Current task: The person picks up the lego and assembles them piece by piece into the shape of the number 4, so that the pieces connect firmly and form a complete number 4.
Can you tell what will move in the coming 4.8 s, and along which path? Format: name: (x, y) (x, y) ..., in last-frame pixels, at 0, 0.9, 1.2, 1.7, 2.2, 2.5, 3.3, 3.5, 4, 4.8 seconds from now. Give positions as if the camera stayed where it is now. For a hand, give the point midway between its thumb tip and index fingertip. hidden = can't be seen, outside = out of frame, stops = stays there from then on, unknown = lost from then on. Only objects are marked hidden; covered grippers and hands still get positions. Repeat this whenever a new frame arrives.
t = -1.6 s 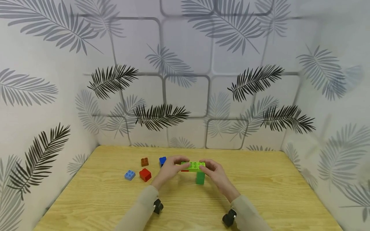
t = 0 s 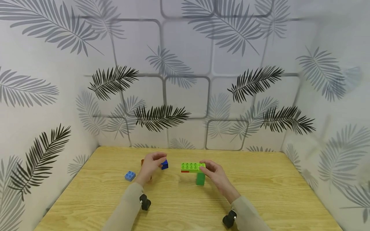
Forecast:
dark blue lego brick: (165, 165) (165, 163) (166, 163) (169, 160) (175, 152) (183, 151) (197, 157) (199, 158) (202, 161) (202, 163)
left hand: (169, 153) (168, 156) (171, 159) (173, 155) (178, 147) (184, 145) (197, 150) (199, 152) (202, 156) (203, 158)

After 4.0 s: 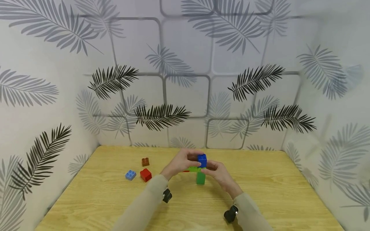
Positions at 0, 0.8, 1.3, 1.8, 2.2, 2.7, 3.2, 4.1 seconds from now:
left hand: (203, 155) (203, 157) (203, 157) (200, 156) (192, 152) (180, 152) (169, 152) (153, 163)
right hand: (200, 161) (200, 162) (203, 156) stops

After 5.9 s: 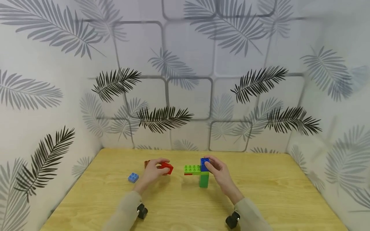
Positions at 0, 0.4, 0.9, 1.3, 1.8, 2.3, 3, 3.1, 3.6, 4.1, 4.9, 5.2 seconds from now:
red lego brick: (167, 168) (172, 165) (177, 160) (187, 163) stops
left hand: (172, 161) (176, 157) (180, 155) (189, 158) (192, 162) (191, 163) (191, 160) (189, 158) (178, 153) (163, 149) (153, 155) (155, 160)

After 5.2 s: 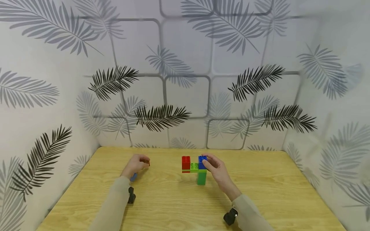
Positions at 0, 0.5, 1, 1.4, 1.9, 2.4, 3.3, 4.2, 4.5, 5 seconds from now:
brown lego brick: (147, 164) (149, 165) (159, 157) (168, 150) (176, 149) (188, 152) (203, 156) stops
left hand: (153, 158) (154, 162) (163, 152) (171, 146) (178, 146) (189, 148) (203, 152) stops

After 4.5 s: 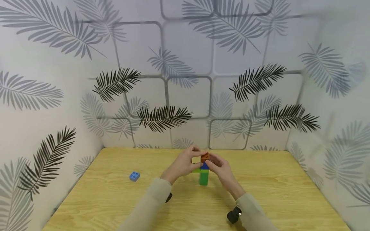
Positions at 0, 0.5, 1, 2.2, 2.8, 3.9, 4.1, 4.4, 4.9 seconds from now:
light blue lego brick: (134, 176) (134, 176) (134, 176) (134, 176) (134, 176) (142, 172) (143, 169) (146, 163) (156, 156)
left hand: (205, 154) (205, 154) (190, 147) (151, 160) (143, 170) (149, 167) (151, 165) (154, 159) (163, 154)

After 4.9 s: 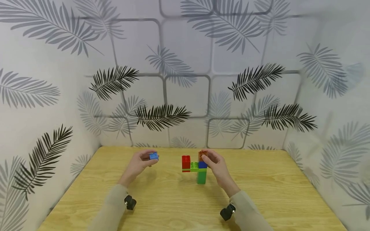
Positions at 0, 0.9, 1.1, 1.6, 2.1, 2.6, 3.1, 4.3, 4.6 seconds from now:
light blue lego brick: (154, 156) (169, 156) (171, 155) (183, 154) (186, 155) (186, 156) (186, 157) (183, 151) (181, 152)
left hand: (161, 153) (174, 151) (177, 151) (187, 148) (190, 150) (189, 152) (189, 156) (185, 150) (182, 150)

